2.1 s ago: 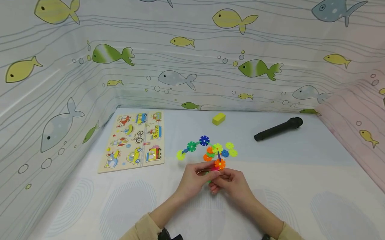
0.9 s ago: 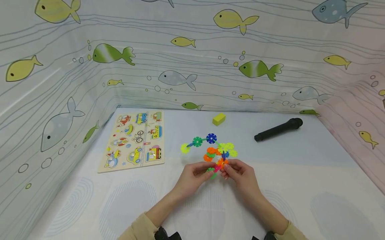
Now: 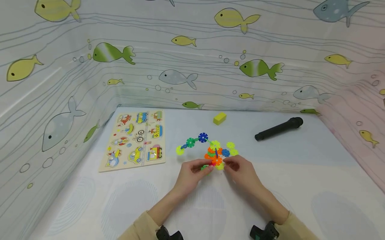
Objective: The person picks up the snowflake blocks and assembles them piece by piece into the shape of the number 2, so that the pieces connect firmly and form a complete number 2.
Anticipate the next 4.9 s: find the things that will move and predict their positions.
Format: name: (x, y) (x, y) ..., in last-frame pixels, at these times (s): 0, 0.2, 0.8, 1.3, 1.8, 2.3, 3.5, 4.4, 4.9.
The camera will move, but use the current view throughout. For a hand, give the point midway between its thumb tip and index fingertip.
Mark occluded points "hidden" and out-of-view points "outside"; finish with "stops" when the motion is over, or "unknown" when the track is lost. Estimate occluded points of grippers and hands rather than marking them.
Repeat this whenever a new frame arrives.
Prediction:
yellow snowflake block: (220, 166) (219, 164) (213, 179) (210, 180) (210, 178) (210, 179) (212, 176) stops
short yellow-blue-green snowflake segment: (185, 147) (184, 146) (183, 145) (184, 149) (182, 152) (184, 157) stops
right hand: (220, 165) (216, 165) (211, 180) (208, 182) (208, 184) (208, 187) (206, 179) stops

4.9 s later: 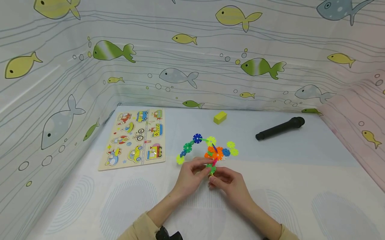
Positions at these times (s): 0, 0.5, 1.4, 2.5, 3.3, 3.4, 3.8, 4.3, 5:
multicolored snowflake block chain: (210, 142) (216, 142) (210, 141) (215, 144) (227, 145) stops
short yellow-blue-green snowflake segment: (184, 153) (189, 147) (186, 154) (187, 154) (196, 139) (196, 141) (198, 138) (197, 139) (195, 140)
right hand: (206, 176) (205, 177) (205, 175) (213, 172) (223, 164) (224, 163) (224, 163) (225, 163) (230, 155)

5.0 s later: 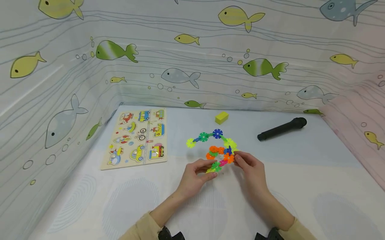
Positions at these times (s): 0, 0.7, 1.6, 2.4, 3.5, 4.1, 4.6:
multicolored snowflake block chain: (228, 144) (228, 143) (224, 140) (224, 139) (222, 138) (216, 136) (211, 135)
yellow snowflake block: (236, 153) (236, 151) (222, 173) (214, 180) (210, 182) stops
short yellow-blue-green snowflake segment: (197, 140) (197, 140) (194, 138) (195, 140) (197, 146) (195, 149) (191, 152)
right hand: (232, 155) (233, 154) (219, 174) (208, 180) (207, 185) (206, 182) (208, 181)

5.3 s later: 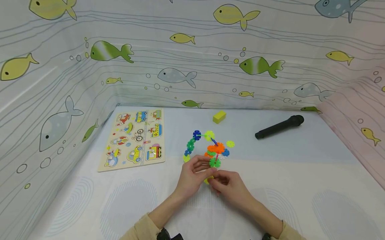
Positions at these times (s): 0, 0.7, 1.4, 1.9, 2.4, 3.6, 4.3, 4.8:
multicolored snowflake block chain: (209, 136) (213, 137) (209, 137) (206, 136) (204, 137) (203, 137) (221, 148) (227, 154)
yellow snowflake block: (213, 171) (213, 170) (213, 169) (213, 169) (213, 169) (212, 168) (216, 182) (232, 189)
yellow snowflake block: (208, 180) (208, 181) (209, 181) (209, 179) (209, 180) (210, 178) (213, 188) (231, 197)
left hand: (210, 166) (211, 168) (211, 167) (209, 165) (209, 166) (208, 166) (216, 174) (205, 165)
right hand: (205, 182) (205, 183) (207, 183) (207, 180) (207, 182) (208, 180) (227, 155) (226, 155)

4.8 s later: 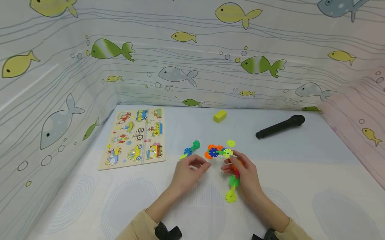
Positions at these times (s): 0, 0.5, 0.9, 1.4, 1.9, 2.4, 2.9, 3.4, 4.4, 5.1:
multicolored snowflake block chain: (228, 153) (229, 155) (230, 156) (230, 156) (230, 156) (230, 156) (231, 161) (229, 165) (232, 162) (229, 165)
yellow snowflake block: (233, 189) (233, 191) (234, 192) (235, 192) (235, 191) (233, 194) (230, 201) (228, 205) (225, 200) (225, 203)
yellow snowflake block: (231, 197) (230, 199) (232, 200) (233, 200) (233, 200) (230, 202) (227, 209) (225, 213) (222, 208) (222, 210)
left hand: (206, 164) (185, 156) (189, 155) (190, 153) (189, 154) (189, 155) (191, 152) (189, 156) (187, 149) (197, 155)
right hand: (227, 155) (225, 159) (227, 159) (228, 158) (229, 158) (227, 159) (221, 159) (218, 164) (222, 160) (220, 161)

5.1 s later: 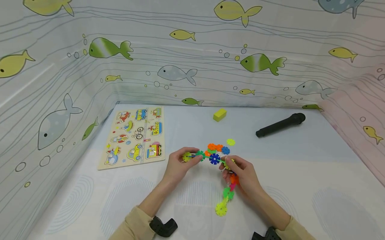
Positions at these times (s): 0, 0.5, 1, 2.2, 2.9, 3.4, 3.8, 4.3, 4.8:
yellow snowflake block: (225, 202) (224, 203) (223, 209) (220, 206) (217, 204) (213, 201) (210, 201) (209, 199) (212, 195)
yellow snowflake block: (221, 209) (220, 211) (219, 218) (215, 214) (212, 211) (207, 207) (204, 208) (203, 204) (206, 200)
right hand: (220, 161) (216, 157) (208, 162) (211, 159) (211, 156) (213, 154) (212, 154) (215, 153) (219, 150)

